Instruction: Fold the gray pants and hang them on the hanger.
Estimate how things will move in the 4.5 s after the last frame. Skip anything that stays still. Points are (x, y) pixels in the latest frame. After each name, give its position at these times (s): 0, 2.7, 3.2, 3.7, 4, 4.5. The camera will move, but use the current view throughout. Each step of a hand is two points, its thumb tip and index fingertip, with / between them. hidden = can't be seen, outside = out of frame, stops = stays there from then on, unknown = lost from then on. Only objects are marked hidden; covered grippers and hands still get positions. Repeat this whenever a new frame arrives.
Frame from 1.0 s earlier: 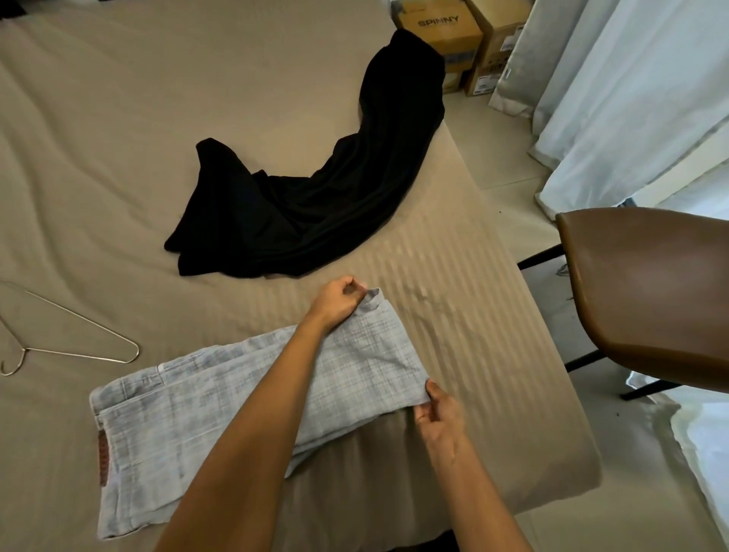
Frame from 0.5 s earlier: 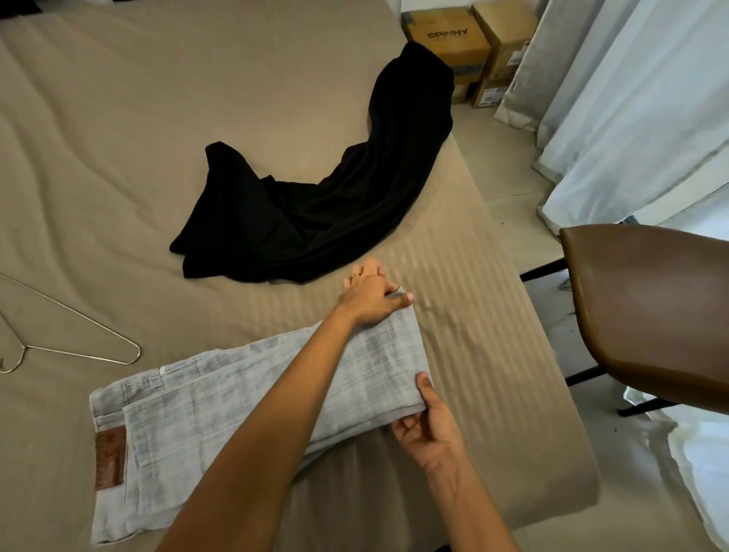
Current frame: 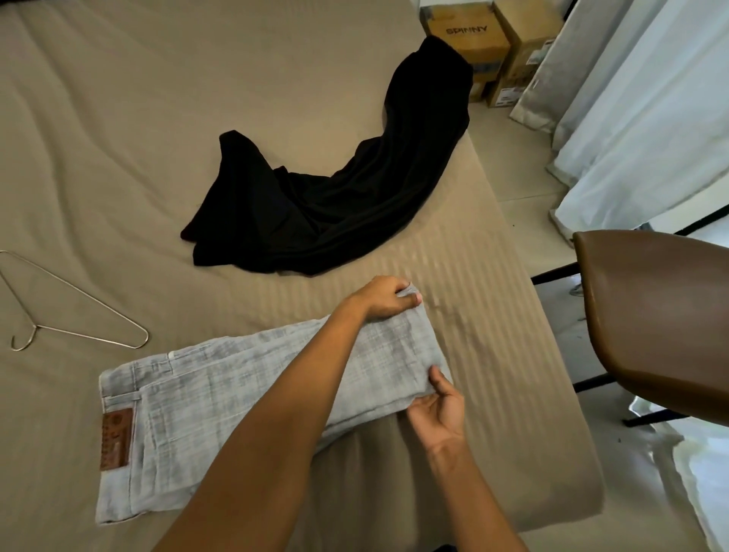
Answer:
gray pants: (260, 389) (351, 395) (267, 372) (267, 372) (318, 396) (378, 384)
metal wire hanger: (59, 310) (59, 310) (47, 309) (57, 326) (84, 339) (174, 339)
left hand: (426, 299)/(408, 307) (245, 372)/(236, 365) (62, 390)/(65, 390) (47, 357)/(53, 354) (81, 367)/(84, 368) (151, 403)/(168, 387)
right hand: (429, 369)/(410, 345) (254, 484)/(272, 417) (111, 344)/(104, 328) (86, 396)/(83, 390) (135, 436)/(168, 393) (288, 413)/(277, 387)

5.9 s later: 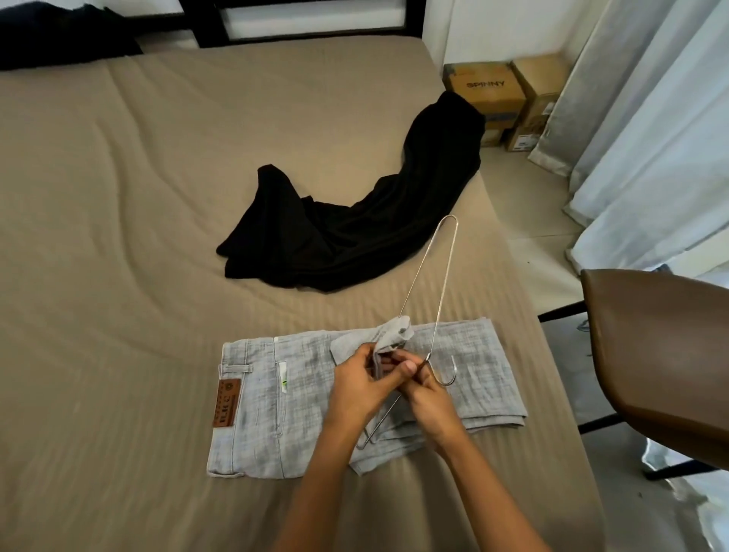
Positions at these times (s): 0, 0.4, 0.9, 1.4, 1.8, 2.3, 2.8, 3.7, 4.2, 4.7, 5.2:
gray pants: (370, 393) (365, 389) (350, 385) (333, 397) (349, 393) (343, 399) (569, 141) hidden hidden hidden hidden
metal wire hanger: (419, 330) (379, 332) (375, 361) (482, 367) (495, 355) (465, 313) hidden hidden hidden hidden hidden
left hand: (412, 357)/(394, 347) (333, 359)/(337, 353) (254, 386)/(254, 382) (187, 414)/(169, 457) (210, 411)/(200, 422) (301, 349)/(281, 327) unknown
right hand: (394, 368)/(389, 350) (395, 342)/(390, 342) (397, 350)/(392, 354) (498, 352)/(490, 360) (502, 338)/(489, 343) (474, 290)/(460, 308) unknown

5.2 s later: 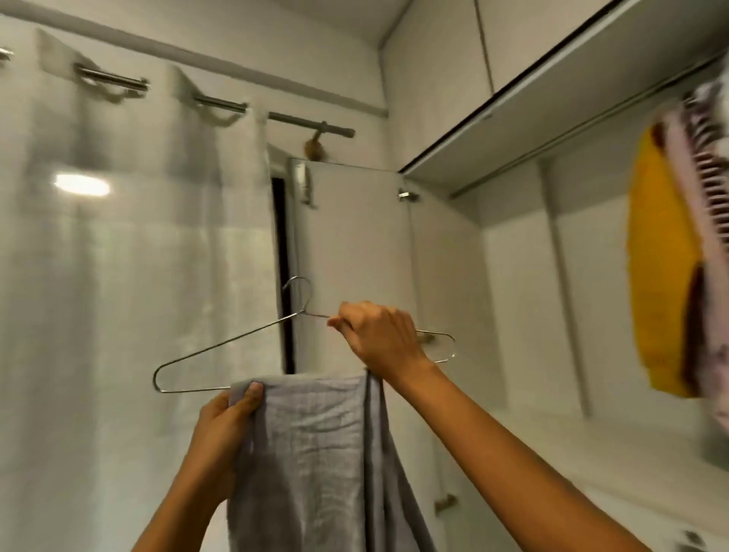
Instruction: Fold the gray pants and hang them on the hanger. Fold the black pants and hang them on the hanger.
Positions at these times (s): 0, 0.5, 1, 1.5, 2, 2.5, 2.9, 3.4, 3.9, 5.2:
gray pants: (319, 467) (498, 361) (572, 293) (619, 241) (652, 215) (678, 205) (658, 249) (607, 264) hidden hidden
metal wire hanger: (304, 347) (483, 274) (559, 205) (593, 172) (630, 136) (639, 134) (616, 164) hidden hidden hidden
left hand: (264, 380)/(272, 392) (458, 296)/(459, 302) (543, 246)/(528, 232) (598, 208)/(585, 193) (640, 181)/(635, 158) (669, 170)/(658, 150) (658, 215)/(651, 197) (654, 300)/(655, 288) outside unknown
right hand: (333, 316)/(352, 329) (529, 256)/(521, 260) (589, 183)/(578, 174) (612, 153)/(603, 145) (636, 116)/(640, 110) (640, 112)/(643, 105) (631, 174)/(628, 163) (657, 284)/(665, 274) outside unknown

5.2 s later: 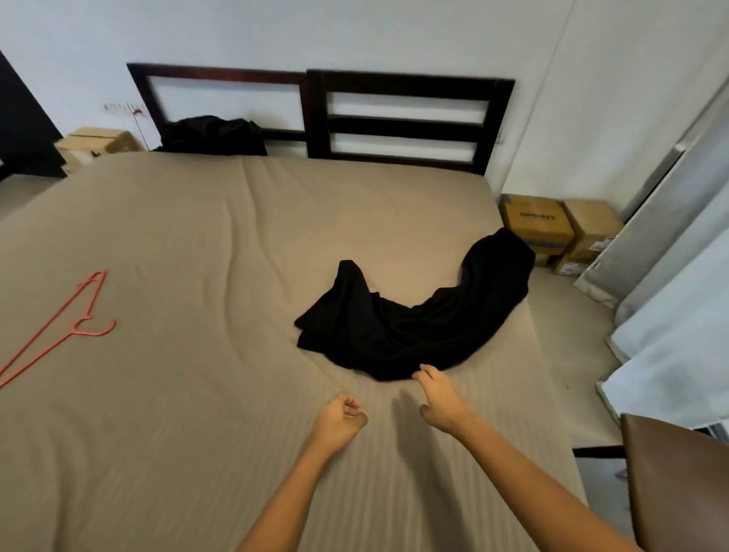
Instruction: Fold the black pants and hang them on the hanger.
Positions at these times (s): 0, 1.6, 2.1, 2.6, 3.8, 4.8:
black pants: (427, 330) (362, 349) (387, 383) (404, 417) (431, 485) (448, 382)
left hand: (363, 417)/(358, 411) (294, 449)/(308, 432) (244, 517)/(269, 519) (338, 546)/(330, 530) outside (417, 388)/(385, 380)
right hand: (422, 403)/(414, 368) (330, 424)/(329, 435) (392, 492)/(392, 475) outside outside (499, 404)/(504, 407)

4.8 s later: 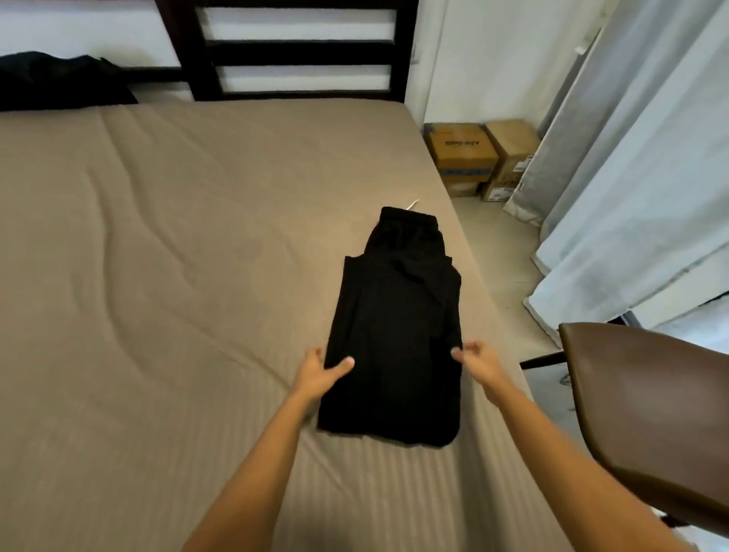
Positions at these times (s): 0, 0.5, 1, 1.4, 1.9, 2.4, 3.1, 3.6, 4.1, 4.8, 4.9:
black pants: (396, 336) (388, 323) (358, 308) (378, 292) (400, 294) (413, 317) (509, 357) (432, 249) (399, 343) (357, 230) (360, 256)
left hand: (360, 355)/(325, 352) (329, 358)/(330, 351) (278, 306)/(281, 296) (325, 329)/(317, 314) (336, 332)/(339, 326) (337, 284)/(348, 291) outside/(380, 37) (275, 36)/(303, 74) outside/(131, 2) outside outside/(109, 30)
right hand: (450, 349)/(456, 350) (416, 390)/(412, 378) (403, 276)/(395, 272) (415, 288)/(409, 301) (438, 335)/(437, 324) (469, 283)/(465, 290) (631, 5)/(558, 82) (583, 111)/(559, 129) outside outside (547, 34)/(563, 81)

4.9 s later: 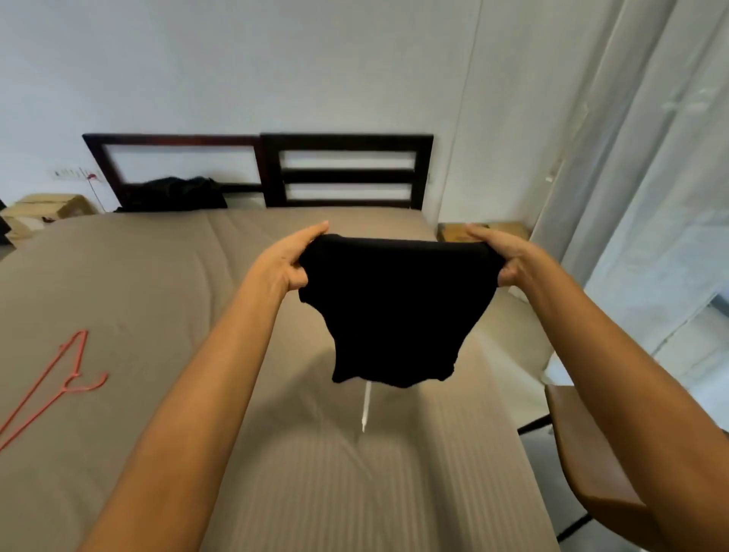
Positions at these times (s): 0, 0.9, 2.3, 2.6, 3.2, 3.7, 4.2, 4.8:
black pants: (396, 305) (387, 242) (324, 464) (361, 500) (361, 500) (361, 500) (361, 500) (310, 469)
red plastic hanger: (51, 385) (51, 385) (51, 385) (51, 385) (51, 385) (52, 385) (198, 369) (460, 388)
left hand: (331, 229)/(334, 241) (320, 172)/(325, 163) (321, 491)/(304, 451) (336, 510)/(300, 460) (57, 446)/(36, 432) (24, 441)/(23, 439) (177, 445)/(184, 436) (409, 470)/(389, 438)
right hand: (460, 235)/(463, 252) (471, 181)/(455, 176) (342, 473)/(333, 431) (337, 475)/(327, 435) (129, 419)/(115, 396) (104, 455)/(83, 430) (186, 408)/(180, 407) (464, 423)/(455, 418)

